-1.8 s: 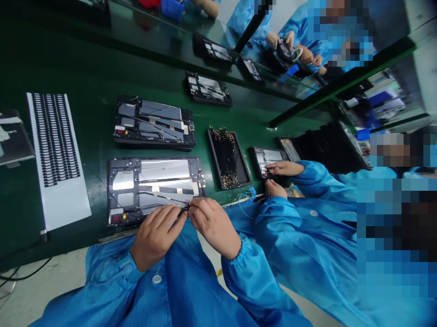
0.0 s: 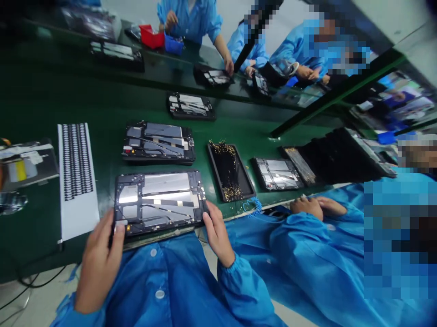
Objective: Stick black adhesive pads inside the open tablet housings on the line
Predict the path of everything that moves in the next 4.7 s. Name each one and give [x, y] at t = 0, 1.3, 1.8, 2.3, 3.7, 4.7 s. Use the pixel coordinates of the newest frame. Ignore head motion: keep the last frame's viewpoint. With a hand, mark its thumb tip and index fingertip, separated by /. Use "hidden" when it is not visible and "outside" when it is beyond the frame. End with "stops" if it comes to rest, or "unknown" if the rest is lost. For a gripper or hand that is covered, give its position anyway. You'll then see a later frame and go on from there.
open tablet housing: [160, 201] [158, 144] stops
open tablet housing: [190, 105] [168, 97] [176, 82] [160, 221] [157, 199] [157, 199]
left hand: [123, 230]/[108, 208] [112, 157]/[113, 155] [95, 156]/[96, 150] [109, 236]/[111, 210] [69, 220]/[36, 194] [141, 245]/[149, 237]
right hand: [207, 215]/[207, 200] [191, 103]/[193, 106] [201, 88]/[199, 92] [208, 222]/[209, 210] [66, 205]/[69, 203] [153, 232]/[153, 234]

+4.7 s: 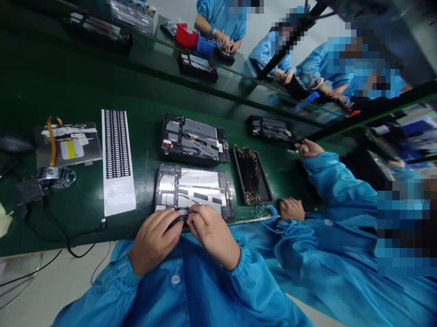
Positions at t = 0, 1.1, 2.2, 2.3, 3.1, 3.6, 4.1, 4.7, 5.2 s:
left hand: [176, 231]/[184, 225] [177, 226]/[182, 222] [185, 220]/[188, 220] [186, 220]/[188, 220] [179, 226]/[184, 218] [177, 231]/[182, 223] [110, 192]/[115, 176] [117, 188]/[119, 175] [211, 226]/[215, 221]
right hand: [189, 221]/[187, 222] [189, 220]/[187, 220] [196, 221]/[193, 219] [195, 221]/[192, 218] [197, 232]/[191, 217] [198, 235]/[191, 221] [127, 182]/[129, 182] [191, 170]/[189, 175] [227, 220]/[224, 221]

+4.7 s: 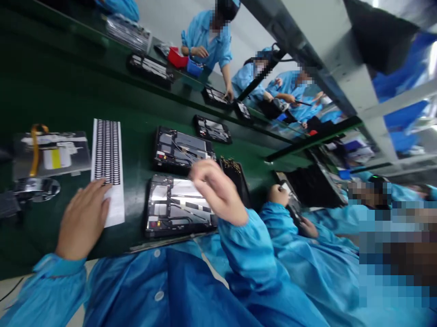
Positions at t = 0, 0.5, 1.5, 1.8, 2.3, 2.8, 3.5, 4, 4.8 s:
left hand: [110, 200]/[113, 186] [204, 236]/[207, 231] [202, 235]/[209, 230] [202, 235]/[210, 229] [205, 233]/[212, 228] stops
right hand: [189, 183]/[188, 187] [219, 229]/[217, 230] [214, 227]/[210, 228] [213, 227]/[209, 227] [218, 230]/[216, 225] [218, 227]/[215, 226] [217, 230]/[212, 225] [217, 232]/[213, 223] [217, 227]/[216, 224]

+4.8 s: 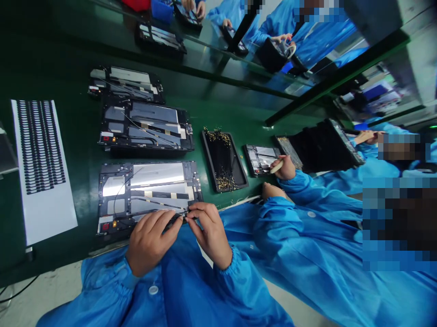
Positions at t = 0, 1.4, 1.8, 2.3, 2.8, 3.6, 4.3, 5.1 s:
open tablet housing: [150, 196] [151, 199] [155, 208] [138, 128] stops
open tablet housing: [127, 84] [127, 84] [127, 84] [127, 84] [38, 66] [154, 212] [156, 195] [156, 195]
left hand: [174, 225]/[182, 219] [101, 225]/[93, 202] [89, 242]/[63, 217] [60, 112]/[55, 106] outside [77, 299]/[50, 272] [32, 225]/[21, 199] [67, 245]/[66, 231]
right hand: [189, 218]/[187, 216] [198, 204]/[200, 187] [209, 207]/[207, 189] [167, 99]/[169, 90] [82, 65]/[90, 73] [205, 210]/[199, 199] [35, 205]/[35, 205] [137, 246]/[133, 249]

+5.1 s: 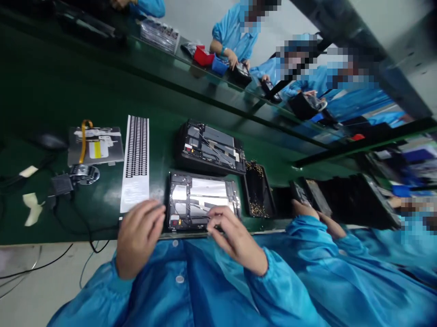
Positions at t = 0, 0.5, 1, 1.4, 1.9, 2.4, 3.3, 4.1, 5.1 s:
left hand: [160, 216]/[164, 205] [193, 240]/[201, 231] [193, 241]/[201, 232] [193, 239]/[200, 232] [194, 239]/[200, 231] [197, 232]/[201, 227] [196, 231]/[202, 227] [167, 239]/[173, 232] [138, 193]/[139, 180]
right hand: [214, 230]/[211, 231] [205, 230]/[202, 231] [202, 230]/[199, 229] [204, 230]/[200, 229] [204, 229]/[200, 229] [208, 229]/[207, 224] [207, 229]/[206, 227] [203, 244]/[200, 233] [142, 171]/[143, 174]

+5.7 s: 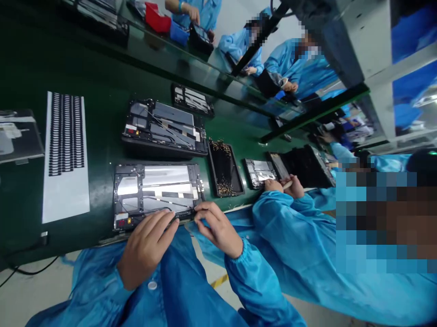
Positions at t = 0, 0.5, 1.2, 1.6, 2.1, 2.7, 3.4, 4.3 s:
open tablet housing: [158, 193] [158, 193] [158, 193] [158, 193] [158, 193] [160, 207] [165, 128] [165, 128]
open tablet housing: [193, 100] [193, 100] [193, 100] [193, 100] [193, 100] [193, 100] [193, 100] outside
left hand: [170, 235]/[181, 225] [181, 227]/[188, 220] [184, 224]/[189, 218] [189, 217]/[190, 214] [183, 224]/[190, 214] [110, 230]/[93, 204] [81, 59]/[89, 68] outside
right hand: [198, 221]/[195, 221] [194, 215]/[191, 217] [200, 216]/[197, 213] [196, 214]/[194, 214] [193, 224]/[190, 215] [206, 211]/[204, 194] [196, 90]/[196, 93] [212, 66]/[212, 73]

